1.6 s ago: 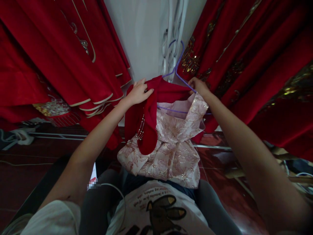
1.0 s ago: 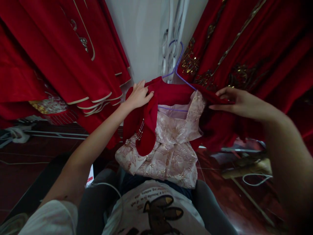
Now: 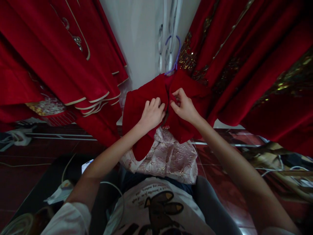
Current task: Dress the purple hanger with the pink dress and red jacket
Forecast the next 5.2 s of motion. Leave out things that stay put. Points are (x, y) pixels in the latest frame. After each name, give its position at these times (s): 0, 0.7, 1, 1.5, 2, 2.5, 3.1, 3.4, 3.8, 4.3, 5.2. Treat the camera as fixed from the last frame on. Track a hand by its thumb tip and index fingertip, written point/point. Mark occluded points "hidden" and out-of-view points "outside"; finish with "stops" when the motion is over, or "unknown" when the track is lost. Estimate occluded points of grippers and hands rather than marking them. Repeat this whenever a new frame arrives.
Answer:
left hand: (165, 110)/(164, 107) (162, 109)/(161, 106) (162, 108)/(162, 106) (167, 110)/(166, 109) (167, 110)/(167, 110) (167, 111)/(169, 109) (144, 118)/(145, 116) (149, 120)/(146, 117) (148, 116)/(148, 115) (146, 117)/(147, 115) (150, 118)/(149, 117)
right hand: (170, 102)/(172, 98) (170, 112)/(170, 102) (169, 109)/(169, 103) (171, 108)/(169, 103) (170, 109)/(169, 102) (168, 117)/(172, 100) (188, 123)/(192, 115) (167, 130)/(163, 120) (156, 121)/(151, 114) (157, 118)/(152, 112) (153, 116)/(151, 111)

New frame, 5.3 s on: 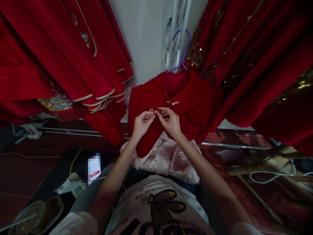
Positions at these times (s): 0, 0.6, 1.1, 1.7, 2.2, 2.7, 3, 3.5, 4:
left hand: (154, 116)/(153, 115) (155, 136)/(151, 129) (160, 137)/(160, 134) (160, 136)/(159, 133) (161, 135)/(160, 132) (154, 130)/(149, 125) (160, 136)/(158, 132) (161, 135)/(160, 134) (154, 123)/(154, 117)
right hand: (159, 115)/(158, 110) (169, 136)/(168, 129) (165, 135)/(167, 131) (162, 132)/(161, 130) (163, 131)/(162, 130) (171, 128)/(168, 126) (173, 126)/(171, 125) (165, 136)/(166, 133) (167, 137)/(168, 136)

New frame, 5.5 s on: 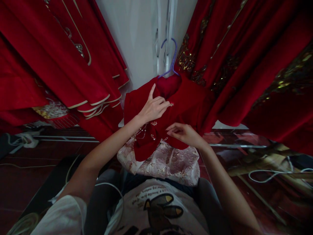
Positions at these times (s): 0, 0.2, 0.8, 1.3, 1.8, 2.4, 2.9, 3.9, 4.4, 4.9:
purple hanger: (172, 69) (172, 69) (172, 69) (172, 69) (172, 69) (172, 69) (169, 75) (166, 74) (164, 74) (160, 74)
pink brocade dress: (164, 160) (164, 160) (164, 160) (164, 160) (163, 138) (161, 144) stops
red jacket: (167, 114) (167, 114) (166, 90) (167, 94) (132, 129) stops
right hand: (169, 133)/(167, 131) (173, 103)/(170, 102) (190, 93)/(200, 88) unknown

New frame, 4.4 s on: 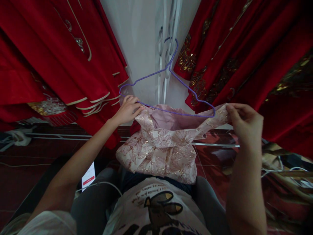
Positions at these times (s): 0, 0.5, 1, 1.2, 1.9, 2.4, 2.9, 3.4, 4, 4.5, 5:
purple hanger: (169, 73) (165, 73) (173, 73) (174, 73) (175, 73) (177, 72) (176, 72) (177, 71) (176, 71) (176, 72) (173, 69)
red jacket: (135, 127) (135, 127) (135, 127) (135, 127) (135, 127) (135, 127) (135, 127) (134, 128) (122, 111) (152, 105) (148, 104)
left hand: (143, 109)/(141, 110) (138, 106)/(136, 108) (152, 113)/(150, 115) (155, 112)/(154, 115) (125, 102)/(127, 104) (130, 94)/(130, 98) (136, 100)/(142, 104) (143, 121)/(142, 120) (132, 86)/(131, 87) (166, 74)/(163, 77) (153, 85)/(151, 91)
right hand: (228, 107)/(227, 104) (232, 101)/(231, 97) (218, 91)/(216, 88) (207, 87)/(205, 86) (208, 86)/(206, 86) (207, 86)/(205, 87) (204, 89)/(202, 91) (204, 89)/(202, 91) (207, 88)/(205, 89) (205, 92)/(206, 92) (177, 92)/(177, 94)

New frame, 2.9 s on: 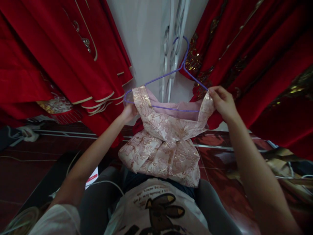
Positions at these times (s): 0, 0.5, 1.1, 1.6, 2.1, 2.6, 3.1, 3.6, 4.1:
pink brocade dress: (164, 140) (165, 138) (166, 139) (171, 142) (170, 159) stops
red jacket: (138, 126) (137, 128) (126, 111) (156, 108) (152, 105) (151, 103) (154, 102) (167, 105) (172, 110)
left hand: (140, 100)/(145, 104) (146, 121)/(145, 120) (136, 85)/(135, 87) (172, 74)/(169, 77) (158, 85)/(155, 91) (155, 86)/(153, 88) (157, 88)/(153, 90) (161, 92)/(156, 93) (165, 111)/(167, 109)
right hand: (210, 90)/(208, 92) (211, 90)/(208, 92) (214, 89)/(212, 90) (212, 93)/(213, 94) (182, 92)/(182, 95) (189, 89)/(191, 83) (227, 103)/(232, 95) (175, 96)/(181, 96) (171, 105)/(177, 104)

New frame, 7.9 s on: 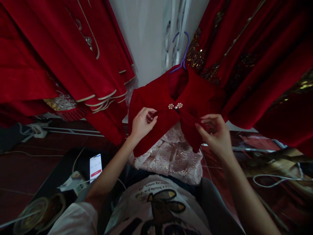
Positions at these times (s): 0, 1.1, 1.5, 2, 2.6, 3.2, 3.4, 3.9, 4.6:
left hand: (157, 118)/(157, 113) (155, 117)/(153, 115) (153, 118)/(152, 116) (148, 131)/(148, 127) (154, 138)/(153, 135) (159, 138)/(157, 136) stops
right hand: (196, 125)/(203, 119) (157, 116)/(155, 113) (157, 115)/(155, 114) (168, 128)/(170, 128) (170, 134)/(170, 131) (161, 136)/(160, 133) stops

